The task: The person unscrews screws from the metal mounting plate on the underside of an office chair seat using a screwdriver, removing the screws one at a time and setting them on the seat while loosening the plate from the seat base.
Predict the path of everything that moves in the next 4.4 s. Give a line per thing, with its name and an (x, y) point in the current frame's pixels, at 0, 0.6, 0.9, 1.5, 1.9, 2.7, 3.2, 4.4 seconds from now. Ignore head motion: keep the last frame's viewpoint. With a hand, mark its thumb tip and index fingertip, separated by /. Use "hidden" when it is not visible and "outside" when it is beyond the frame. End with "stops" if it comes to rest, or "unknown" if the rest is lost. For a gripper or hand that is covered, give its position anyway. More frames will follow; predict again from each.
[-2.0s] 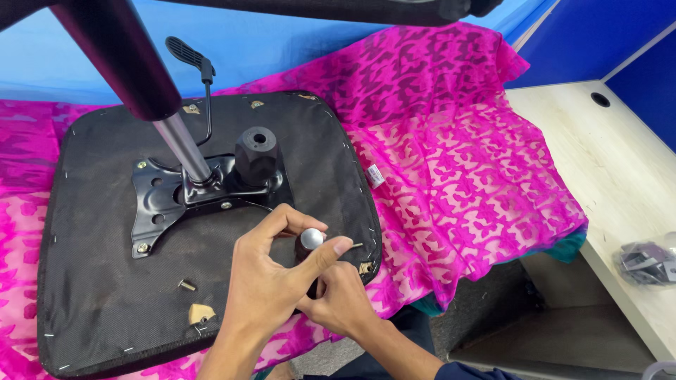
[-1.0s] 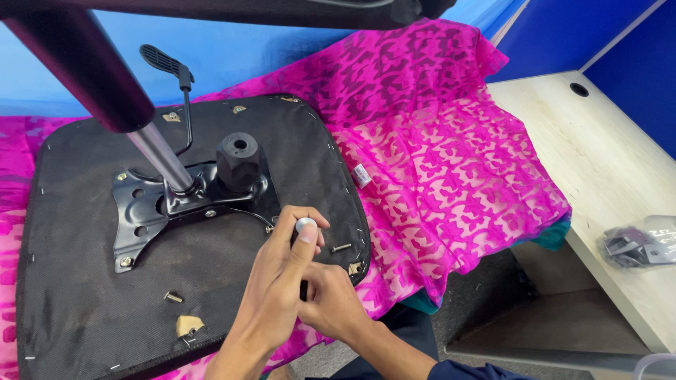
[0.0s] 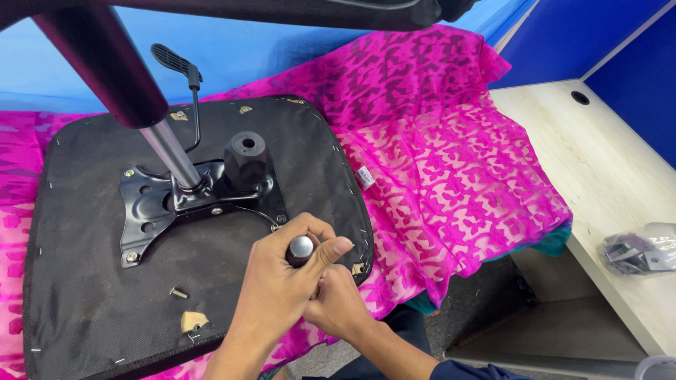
dark red screwdriver with silver cap: (300, 254) (313, 248) (320, 261) (319, 261) (311, 248) (300, 255) (286, 252) (320, 245)
left hand: (346, 244)/(333, 253) (334, 238)/(330, 241) (360, 257)/(323, 251) (363, 242)/(324, 251) (361, 238)/(350, 241) (335, 238)/(295, 234) (321, 236)/(311, 242) (367, 241)/(345, 248)
right hand: (291, 293)/(297, 286) (296, 295)/(307, 293) (287, 288)/(302, 272) (289, 290)/(302, 272) (289, 282)/(298, 258) (288, 294)/(314, 286) (293, 298)/(306, 291) (294, 289)/(301, 268)

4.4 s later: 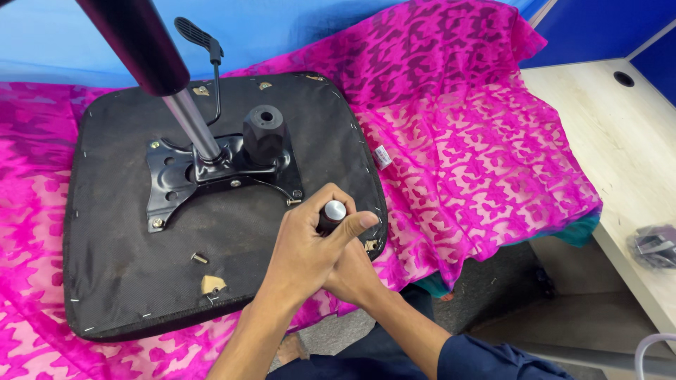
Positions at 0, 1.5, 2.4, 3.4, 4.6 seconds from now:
dark red screwdriver with silver cap: (331, 218) (286, 215) (213, 225) (91, 197) (89, 189)
left hand: (375, 214)/(354, 221) (303, 200)/(308, 193) (211, 202)/(208, 186) (59, 166)/(67, 151) (102, 160)/(77, 158)
right hand: (304, 261)/(312, 242) (301, 265)/(306, 257) (299, 267)/(300, 252) (296, 256)/(298, 251) (296, 261)/(298, 260)

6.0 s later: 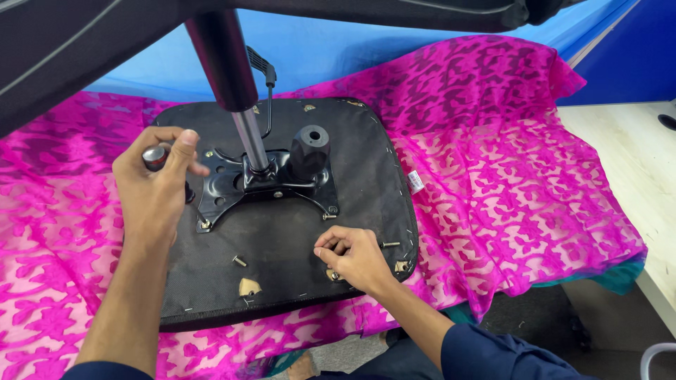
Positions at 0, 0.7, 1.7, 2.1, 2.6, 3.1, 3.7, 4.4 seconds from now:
dark red screwdriver with silver cap: (173, 179) (181, 180) (196, 177) (182, 180) (186, 183) (180, 188) (185, 196) (192, 185)
left hand: (191, 133)/(193, 143) (194, 145)/(169, 161) (185, 142)/(190, 145) (190, 132)/(168, 144) (177, 131)/(193, 140) (185, 144)/(158, 165) (211, 158)/(211, 172) (216, 159)/(184, 171)

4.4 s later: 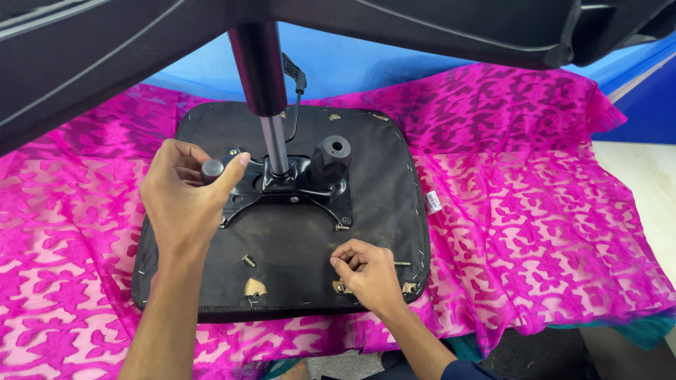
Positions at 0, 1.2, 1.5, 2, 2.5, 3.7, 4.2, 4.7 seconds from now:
dark red screwdriver with silver cap: (214, 180) (195, 180) (183, 186) (186, 188) (206, 177) (196, 179) (189, 180) (189, 174)
left hand: (240, 159)/(209, 166) (191, 142)/(186, 149) (197, 153)/(176, 171) (191, 134)/(201, 159) (208, 145)/(207, 138) (199, 144)/(185, 151) (204, 139)/(206, 151) (155, 134)/(190, 134)

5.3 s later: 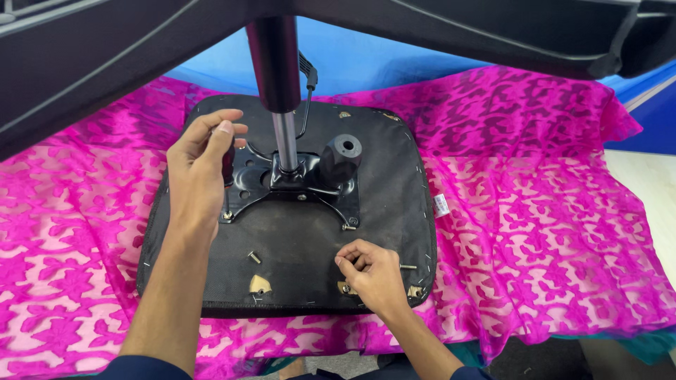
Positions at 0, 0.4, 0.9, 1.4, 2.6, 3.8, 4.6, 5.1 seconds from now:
dark red screwdriver with silver cap: (227, 166) (227, 160) (210, 168) (208, 178) (221, 169) (182, 183) (206, 183) (194, 177)
left hand: (227, 124)/(240, 115) (260, 143)/(229, 143) (242, 132)/(235, 143) (187, 128)/(222, 146) (252, 150)/(226, 158) (198, 135)/(192, 167) (183, 137)/(219, 164) (194, 143)/(177, 148)

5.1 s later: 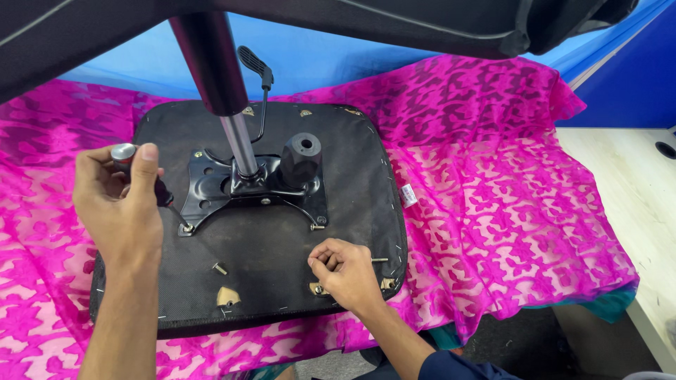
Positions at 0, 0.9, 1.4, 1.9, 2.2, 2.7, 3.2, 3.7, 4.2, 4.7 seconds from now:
dark red screwdriver with silver cap: (154, 186) (140, 192) (152, 182) (161, 182) (167, 182) (167, 167) (187, 174) (191, 180) (191, 167) (184, 185)
left hand: (150, 149)/(131, 156) (165, 149)/(156, 158) (98, 147)/(156, 145) (142, 144)/(161, 157) (163, 147)/(168, 160) (183, 143)/(182, 154) (202, 150)/(217, 159) (177, 150)/(209, 164) (211, 152)/(208, 147) (212, 171)/(187, 172)

